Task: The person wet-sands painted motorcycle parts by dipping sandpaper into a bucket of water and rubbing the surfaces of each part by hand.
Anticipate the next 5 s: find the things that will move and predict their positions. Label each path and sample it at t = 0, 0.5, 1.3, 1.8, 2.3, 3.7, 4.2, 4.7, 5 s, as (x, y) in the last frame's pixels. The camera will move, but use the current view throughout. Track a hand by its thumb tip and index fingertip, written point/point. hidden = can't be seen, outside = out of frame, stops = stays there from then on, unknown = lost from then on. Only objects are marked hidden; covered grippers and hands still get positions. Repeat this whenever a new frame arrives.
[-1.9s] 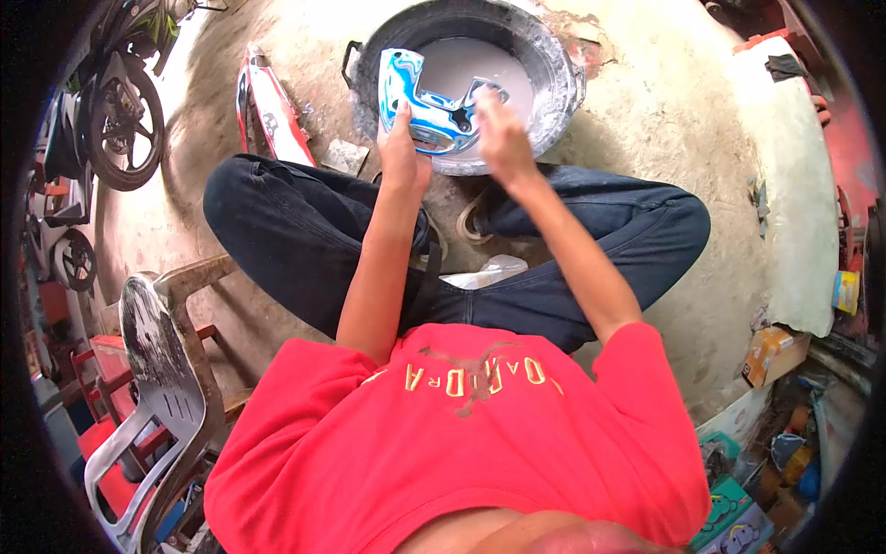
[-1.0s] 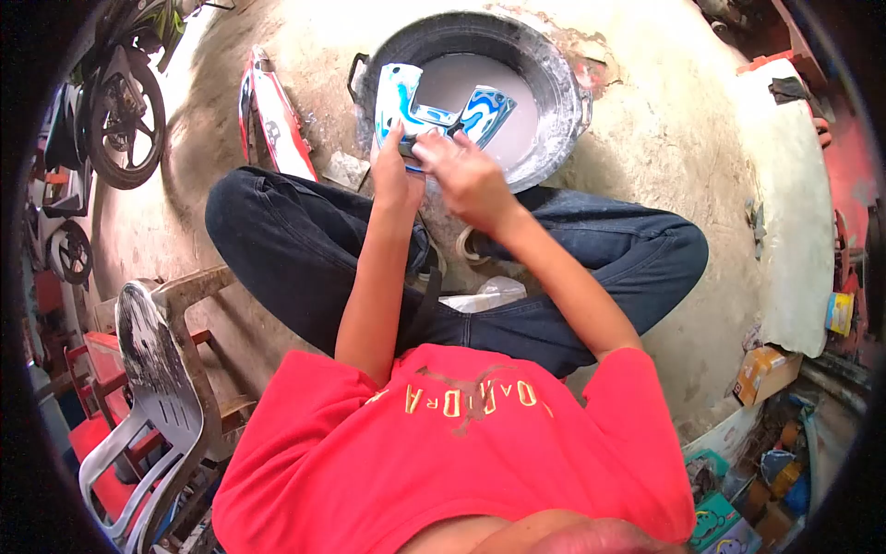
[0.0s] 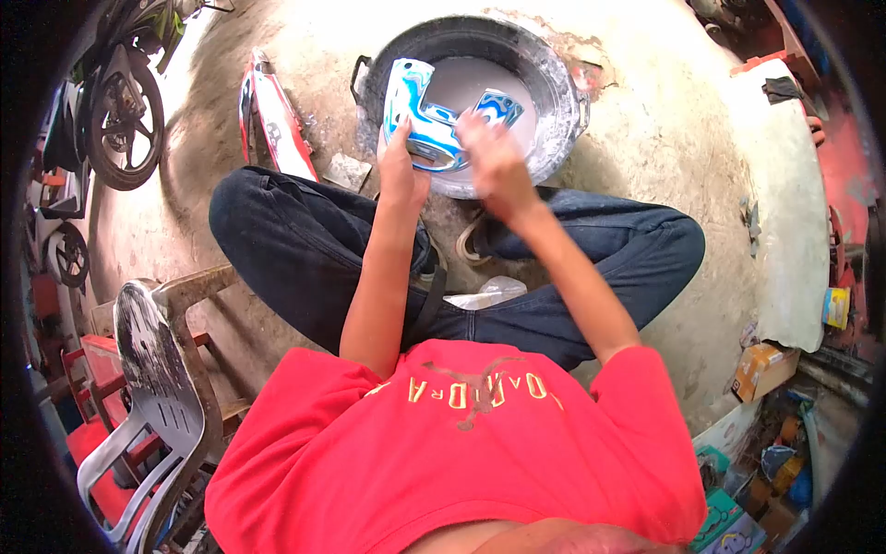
small dark piece of sandpaper: hidden hidden (493, 92) (424, 145) (499, 88) (444, 134) hidden hidden hidden
right hand: (473, 148)/(461, 122) (469, 146)/(460, 119) (491, 127)/(481, 98) (455, 170)/(436, 144) (500, 124)/(494, 93) (457, 172)/(448, 141) (502, 115)/(499, 90) (464, 157)/(448, 125) (461, 167)/(443, 137)

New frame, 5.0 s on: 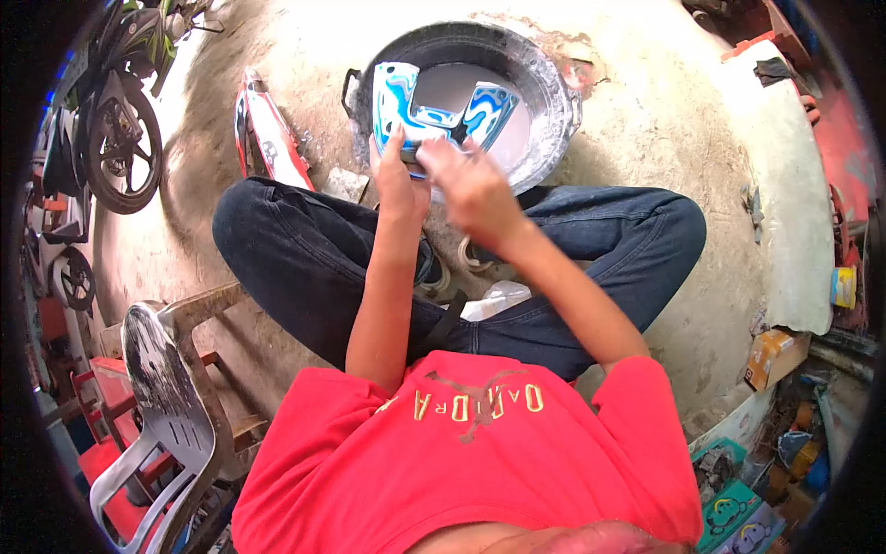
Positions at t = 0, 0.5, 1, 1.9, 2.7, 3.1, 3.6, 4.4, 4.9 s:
blue and white U-shaped motorcycle panel: (426, 130) (438, 134) (429, 136) (421, 136) (441, 135) (420, 135) (434, 141) (432, 133) (444, 145)
small dark piece of sandpaper: hidden hidden hidden hidden hidden (427, 142) (435, 91) hidden hidden
left hand: (399, 125)/(394, 115) (404, 120)/(398, 109) (395, 124)/(388, 112) (392, 125)/(388, 116) (390, 115)/(409, 105) (385, 118)/(410, 117) (417, 130)/(416, 114) (410, 125)/(425, 112) (407, 126)/(426, 116)
right hand: (453, 174)/(433, 146) (487, 134)/(476, 106) (474, 148)/(460, 118) (456, 147)/(438, 121) (485, 124)/(474, 92) (453, 179)/(427, 154) (454, 123)/(440, 96) (446, 150)/(432, 118) (509, 63)/(502, 44)

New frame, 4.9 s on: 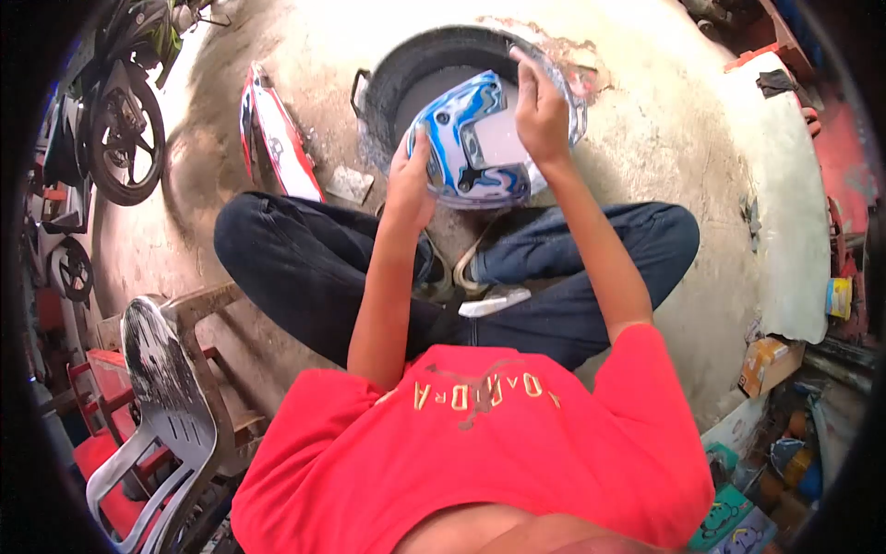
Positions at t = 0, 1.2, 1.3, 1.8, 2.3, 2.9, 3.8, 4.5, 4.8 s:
blue and white U-shaped motorcycle panel: (455, 150) (462, 154) (467, 157) (465, 154) (439, 129) (429, 138) (423, 144) (436, 138) (431, 140)
left hand: (420, 130)/(438, 120) (430, 133)/(445, 122) (436, 134)/(450, 124) (437, 132)/(450, 122) (414, 130)/(430, 117) (392, 132)/(398, 114) (391, 134)/(395, 117) (401, 133)/(412, 117) (403, 131)/(412, 114)
right hand: (523, 73)/(516, 53) (480, 126)/(470, 99) (492, 118)/(484, 92) (482, 132)/(469, 105) (457, 179)/(440, 148) (475, 169)/(470, 138) (469, 166)/(460, 139) (482, 150)/(473, 125) (474, 166)/(463, 142)

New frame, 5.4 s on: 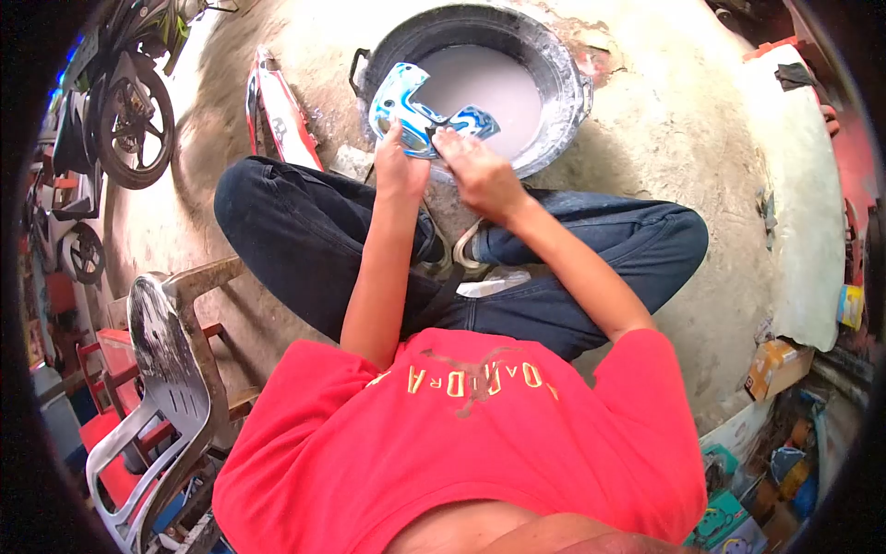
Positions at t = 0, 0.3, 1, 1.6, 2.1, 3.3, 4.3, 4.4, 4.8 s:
blue and white U-shaped motorcycle panel: (417, 122) (412, 123) (396, 118) (414, 101) (412, 89) (419, 75) (397, 52) (403, 54) (422, 57)
small dark piece of sandpaper: (435, 133) (502, 115) (483, 118) (464, 77) hidden (473, 44) (443, 26) (449, 29) (445, 42)
left hand: (397, 113)/(403, 97) (382, 115)/(381, 98) (370, 114)/(361, 97) (380, 98)/(380, 81) (382, 84)/(393, 67) (376, 60)/(385, 46) (363, 36)/(377, 22) (370, 38)/(383, 26) (382, 37)/(406, 28)
right hand: (457, 162)/(441, 138) (502, 121)/(501, 117) (481, 110)/(486, 113) (476, 92)/(468, 82) (440, 104)/(426, 85) (484, 66)/(476, 45) (456, 57)/(446, 29) (459, 60)/(450, 31) (466, 67)/(449, 38)

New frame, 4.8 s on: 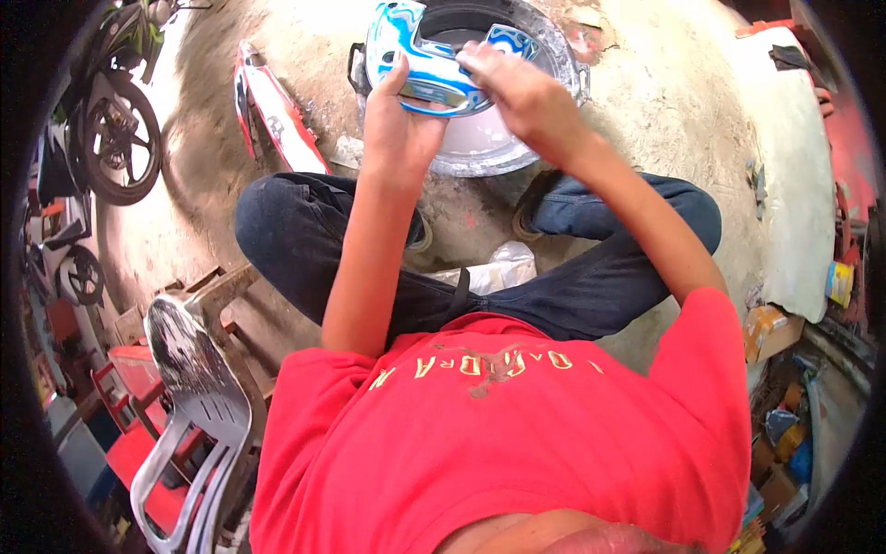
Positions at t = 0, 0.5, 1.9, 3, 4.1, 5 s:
blue and white U-shaped motorcycle panel: (439, 73) (422, 62) (447, 106) (441, 100) (445, 105) (435, 105)
small dark piece of sandpaper: (464, 61) hidden hidden (435, 126) hidden hidden
left hand: (399, 55)/(419, 41) (380, 46)/(401, 30) (422, 91)/(434, 78) (411, 91)/(429, 76) stops
right hand: (485, 86)/(467, 57) (461, 75)/(450, 45) (497, 118)/(484, 91) (473, 153)/(447, 130) (503, 109)/(482, 84) (481, 152)/(454, 132)

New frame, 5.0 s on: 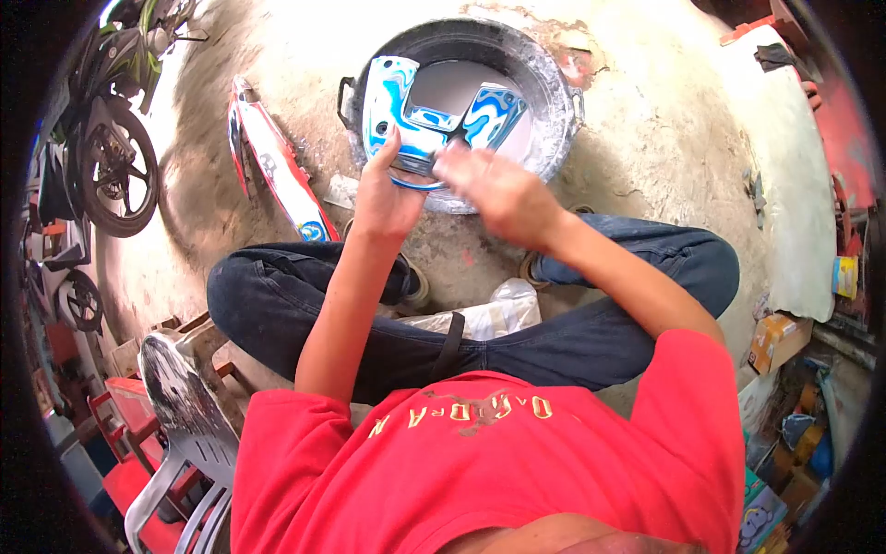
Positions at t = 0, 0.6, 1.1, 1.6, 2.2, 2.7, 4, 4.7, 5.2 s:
small dark piece of sandpaper: hidden hidden (423, 175) (500, 77) hidden hidden (499, 71) (498, 69) hidden
left hand: (392, 125)/(414, 112) (390, 126)/(408, 111) (398, 132)/(416, 117) (384, 124)/(405, 108) (377, 126)/(396, 109) (385, 123)/(405, 105) (371, 125)/(388, 108) stops
right hand: (473, 187)/(443, 166) (519, 121)/(500, 93) (471, 189)/(435, 171) (519, 119)/(496, 88) (487, 153)/(460, 131) (517, 122)/(499, 94) (524, 100)/(502, 73) (521, 107)/(501, 76) (467, 175)/(434, 154)

